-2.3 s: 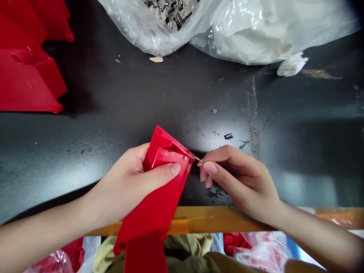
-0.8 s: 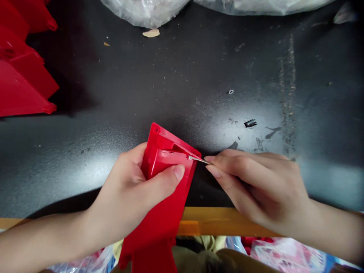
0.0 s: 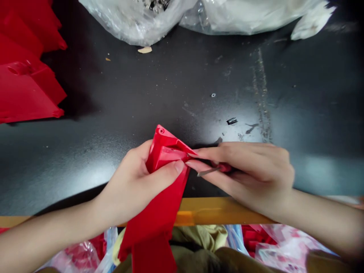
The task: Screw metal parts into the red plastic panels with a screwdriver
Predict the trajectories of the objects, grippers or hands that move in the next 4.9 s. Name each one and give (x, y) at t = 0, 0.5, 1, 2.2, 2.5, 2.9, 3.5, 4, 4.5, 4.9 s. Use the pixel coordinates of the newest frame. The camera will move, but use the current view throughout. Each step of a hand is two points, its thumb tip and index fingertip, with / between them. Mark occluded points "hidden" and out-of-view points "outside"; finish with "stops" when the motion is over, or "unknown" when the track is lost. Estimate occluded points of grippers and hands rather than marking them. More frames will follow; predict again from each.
red plastic panel: (156, 203) (161, 207) (164, 209) (164, 196) (166, 193) (164, 195) (164, 195) (162, 196) (159, 202) (157, 197)
small screwdriver: (221, 168) (210, 177) (203, 183) (229, 156) (225, 156) (218, 157) (217, 158) (215, 160) (213, 158) (227, 152)
left hand: (187, 169)/(183, 161) (188, 157)/(183, 159) (192, 164)/(188, 163) (183, 157)/(173, 161) (184, 156)/(179, 159) (184, 156)/(179, 160) (185, 156)/(179, 159) (185, 156)/(181, 157) (179, 153)/(166, 148) (154, 187)/(155, 173)
right hand: (193, 165)/(194, 162) (191, 163)/(193, 156) (196, 164)/(205, 172) (227, 165)/(217, 156) (220, 160)/(205, 154) (222, 161)/(206, 158) (220, 165)/(201, 155) (217, 166)/(197, 156) (214, 162)/(199, 156) (222, 157)/(208, 149)

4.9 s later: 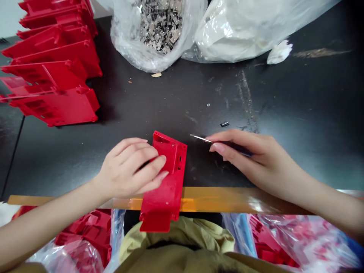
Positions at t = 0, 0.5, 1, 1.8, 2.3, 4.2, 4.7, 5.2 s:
red plastic panel: (165, 180) (165, 177) (167, 168) (166, 165) (166, 164) (157, 162) stops
small screwdriver: (217, 144) (202, 148) (197, 148) (195, 146) (196, 146) (211, 127) (210, 129) (207, 135)
left hand: (162, 174)/(164, 161) (167, 174)/(173, 157) (171, 170)/(175, 153) (169, 168)/(174, 150) (167, 164)/(174, 152) (139, 133)/(132, 123) unknown
right hand: (214, 148)/(204, 143) (202, 154)/(189, 149) (207, 152)/(190, 146) (205, 149)/(186, 141) (207, 149)/(183, 143) (209, 135)/(199, 128) (208, 135)/(199, 129) (203, 139)/(195, 137)

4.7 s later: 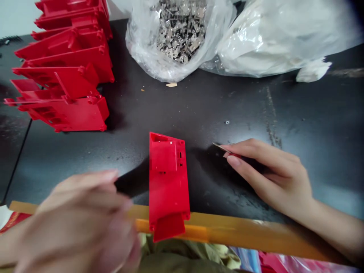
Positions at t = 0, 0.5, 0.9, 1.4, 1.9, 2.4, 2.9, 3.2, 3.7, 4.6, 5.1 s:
red plastic panel: (168, 184) (168, 184) (172, 204) (176, 213) (176, 208) (175, 206) (175, 207) (174, 207) (174, 207) (174, 203) (174, 203)
small screwdriver: (232, 153) (229, 160) (230, 186) (204, 174) (201, 167) (198, 164) (197, 163) (195, 163) (195, 162) (202, 164) (198, 162)
right hand: (228, 159)/(219, 152) (223, 164)/(213, 159) (205, 172)/(205, 174) (189, 175)/(203, 176) (185, 169)/(202, 179) (182, 163)/(207, 176) (179, 163)/(206, 176) (175, 165)/(206, 176) (172, 168)/(203, 178) (187, 163)/(200, 175) (180, 161)/(202, 173)

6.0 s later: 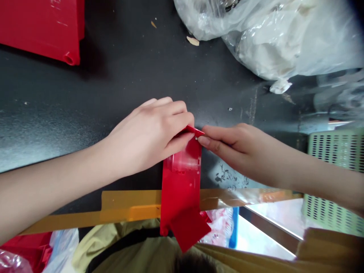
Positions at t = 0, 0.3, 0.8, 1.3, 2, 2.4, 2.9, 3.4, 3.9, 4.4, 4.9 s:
right hand: (196, 140)/(217, 153) (197, 139)/(214, 151) (207, 142)/(217, 155) (203, 142)/(220, 156) (202, 143)/(218, 157) (203, 141)/(219, 156) (199, 141)/(218, 157) (210, 139)/(231, 154) (201, 140)/(219, 154) (204, 142)/(223, 158) (202, 141)/(220, 157)

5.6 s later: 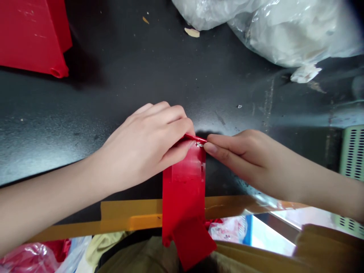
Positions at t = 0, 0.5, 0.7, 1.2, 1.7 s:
red plastic panel: (184, 195) (184, 195) (185, 194) (186, 194) (180, 183)
small screwdriver: (219, 149) (218, 149) (217, 149) (286, 167) (258, 212)
left hand: (193, 141)/(187, 141) (192, 141)/(187, 141) (191, 142)/(186, 140) (170, 148)/(179, 111) (176, 141)/(165, 136)
right hand: (202, 147)/(225, 163) (203, 149)/(220, 161) (200, 147)/(217, 156) (273, 166)/(250, 143) (244, 222)/(239, 195)

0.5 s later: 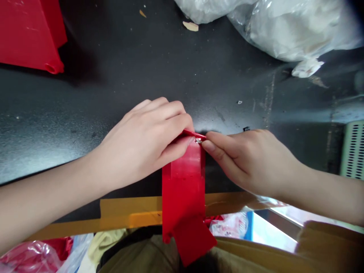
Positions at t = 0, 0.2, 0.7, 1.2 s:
red plastic panel: (184, 192) (185, 192) (185, 192) (180, 180)
small screwdriver: (218, 146) (217, 145) (288, 162) (259, 208)
left hand: (192, 138)/(187, 138) (190, 139)/(185, 136) (169, 145)/(177, 107) (175, 138)/(164, 133)
right hand: (203, 146)/(220, 157) (200, 143)/(217, 153) (274, 162)/(250, 139) (244, 218)/(239, 191)

